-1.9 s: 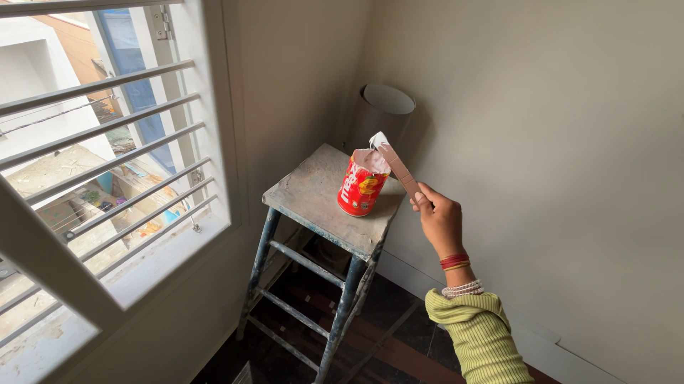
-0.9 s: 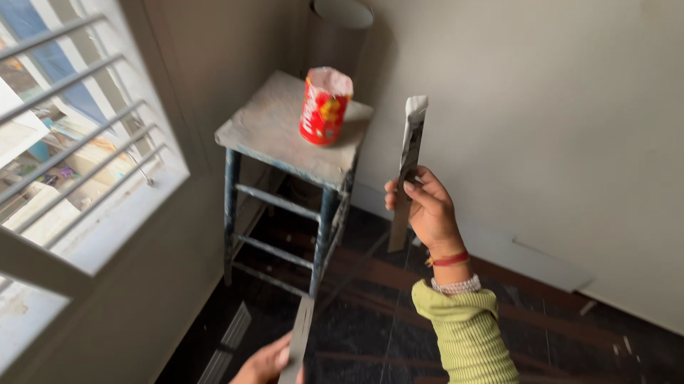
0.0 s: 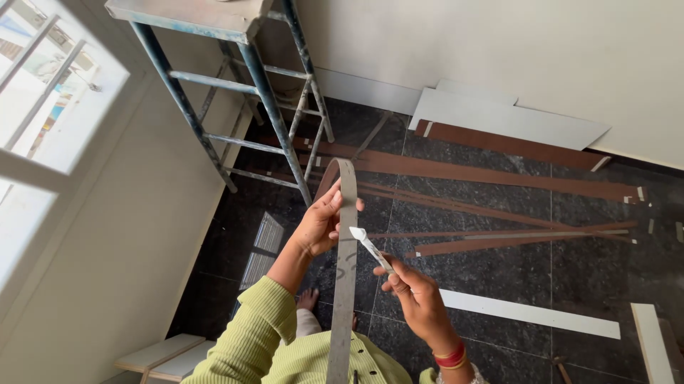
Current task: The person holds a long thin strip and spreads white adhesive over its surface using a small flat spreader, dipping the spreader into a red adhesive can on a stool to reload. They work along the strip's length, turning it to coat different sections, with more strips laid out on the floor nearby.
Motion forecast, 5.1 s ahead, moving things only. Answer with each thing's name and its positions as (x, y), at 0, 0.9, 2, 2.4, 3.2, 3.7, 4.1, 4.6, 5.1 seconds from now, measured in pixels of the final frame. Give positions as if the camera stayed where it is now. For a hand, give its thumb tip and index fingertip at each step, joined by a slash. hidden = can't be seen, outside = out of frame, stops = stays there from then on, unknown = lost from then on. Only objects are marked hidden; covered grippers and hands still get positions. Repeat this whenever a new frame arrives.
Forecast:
small flat brown spreader: (383, 260) (411, 287) (382, 203) (406, 204) (373, 296) (395, 317) (380, 282) (371, 294) (389, 290)
left hand: (336, 190)/(348, 171) (336, 204)/(344, 173) (337, 216)/(354, 192) (335, 216)/(352, 194) (337, 216)/(350, 189) (337, 218)/(347, 188) (342, 220)/(351, 188) (339, 225)/(344, 192) (342, 229)/(347, 195)
right hand: (390, 278)/(382, 254) (394, 291)/(373, 275) (386, 200)/(381, 196) (412, 211)/(406, 207) (381, 299)/(364, 286) (397, 320)/(379, 307) (389, 291)/(373, 276) (377, 306)/(365, 291) (398, 302)/(384, 287)

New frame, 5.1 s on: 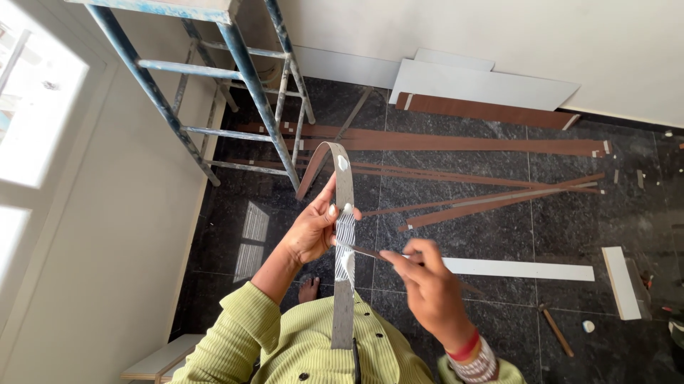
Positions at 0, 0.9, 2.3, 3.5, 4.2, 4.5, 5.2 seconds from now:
small flat brown spreader: (390, 260) (391, 278) (386, 266) (394, 241) (374, 240) (376, 268) (380, 208)
long thin grey-backed laminate strip: (342, 163) (336, 148) (347, 141) (356, 146) (358, 153) (354, 143) (340, 180)
left hand: (338, 204)/(340, 170) (339, 203)/(340, 169) (347, 188)/(350, 158) (353, 184)/(358, 158) (348, 192)/(359, 169) (348, 180)/(358, 157) (314, 217)/(328, 198)
right hand: (399, 272)/(385, 258) (388, 289)/(377, 272) (388, 273)/(379, 262) (401, 259)/(395, 250) (392, 245)/(377, 237) (385, 271)/(370, 262) (387, 199)/(376, 189)

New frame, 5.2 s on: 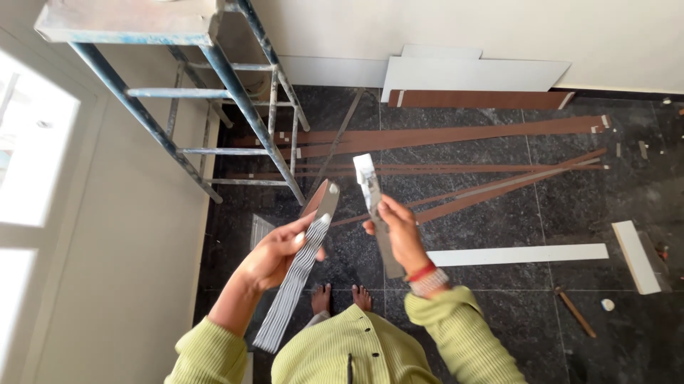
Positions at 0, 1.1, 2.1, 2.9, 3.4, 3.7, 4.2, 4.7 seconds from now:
small flat brown spreader: (377, 215) (265, 236) (244, 284) (138, 354) (327, 239) (308, 236) (260, 214) (125, 201)
long thin grey-backed laminate strip: (330, 194) (242, 262) (245, 329) outside outside outside (53, 381) (95, 315)
left hand: (307, 236)/(322, 213) outside/(207, 333) outside/(204, 372) (173, 367)/(167, 342) outside outside (52, 375)/(87, 360) (107, 313)/(130, 303)
right hand: (383, 206)/(372, 196) (262, 252)/(243, 223) (252, 316)/(258, 300) outside/(154, 361) (316, 254)/(317, 246) (293, 241)/(292, 233) (246, 217)/(247, 209) (109, 210)/(110, 206)

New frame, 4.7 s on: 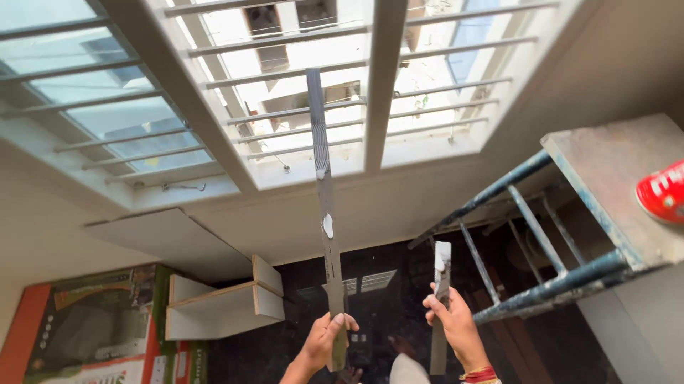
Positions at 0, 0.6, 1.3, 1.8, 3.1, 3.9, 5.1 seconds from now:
small flat brown spreader: (440, 304) (398, 226) (358, 148) (377, 173) (364, 184) (356, 189) (372, 160)
long thin grey-backed laminate strip: (336, 299) (333, 289) (327, 246) (327, 240) (327, 237) (329, 222) (331, 195)
left hand: (340, 313)/(348, 324) (338, 313)/(346, 324) (328, 295)/(331, 276) (328, 292)/(331, 274) (328, 275)/(327, 257) (333, 258)/(329, 240) (339, 211)/(336, 196)
right hand: (430, 295)/(429, 284) (395, 223)/(387, 208) (353, 151)/(347, 137) (374, 179)/(366, 167) (364, 189)/(353, 176) (358, 192)/(346, 187) (378, 170)/(370, 155)

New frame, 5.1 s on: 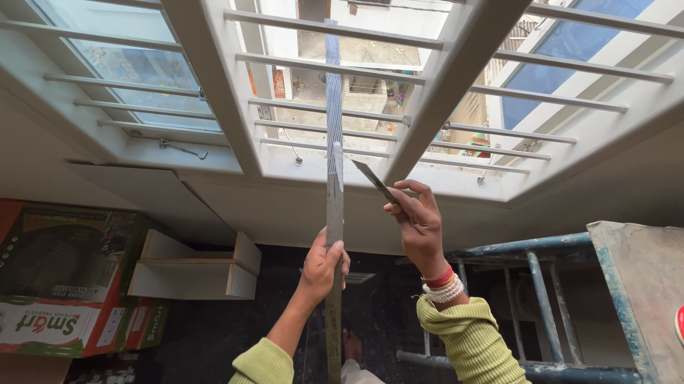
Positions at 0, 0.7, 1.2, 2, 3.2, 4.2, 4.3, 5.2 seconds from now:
small flat brown spreader: (389, 195) (401, 187) (376, 171) (379, 230) (363, 223) (361, 223) (360, 221) (381, 167)
long thin grey-backed laminate strip: (335, 219) (324, 204) (332, 208) (327, 216) (327, 220) (336, 220) stops
left hand: (340, 242)/(341, 220) (327, 233)/(331, 216) (332, 248)/(335, 227) (327, 248)/(333, 233) (329, 250)/(335, 237) (347, 251)/(335, 244) (346, 253)/(336, 246) (326, 276)/(328, 249)
right hand: (394, 207)/(389, 190) (405, 196)/(400, 179) (378, 175)/(368, 165) (373, 232)/(363, 220) (364, 228)/(350, 218) (352, 236)/(356, 227) (345, 237)/(353, 227) (378, 175)/(367, 165)

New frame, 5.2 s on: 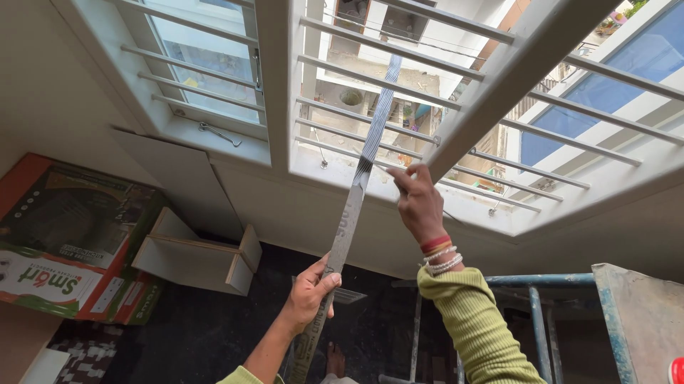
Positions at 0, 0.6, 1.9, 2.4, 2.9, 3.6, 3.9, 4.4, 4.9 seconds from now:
small flat brown spreader: (401, 178) (387, 205) (392, 216) (378, 213) (392, 200) (401, 239) (399, 178) (381, 207) (379, 217)
long thin grey-backed laminate strip: (349, 219) (351, 222) (354, 213) (357, 213) (342, 206) (345, 196) (343, 205) (347, 201) (347, 209)
left hand: (337, 275)/(340, 250) (341, 266)/(343, 246) (360, 235)/(361, 216) (365, 234)/(365, 213) (342, 259)/(347, 234) (334, 255)/(345, 241) (336, 256)/(344, 244) (341, 253)/(349, 244) (344, 247)/(351, 241)
right hand: (397, 186)/(388, 175) (383, 213)/(376, 196) (387, 221)/(382, 203) (368, 220)/(373, 214) (391, 205)/(392, 189) (393, 240)/(384, 228) (396, 177)/(388, 165) (380, 210)/(368, 199) (377, 225)/(370, 207)

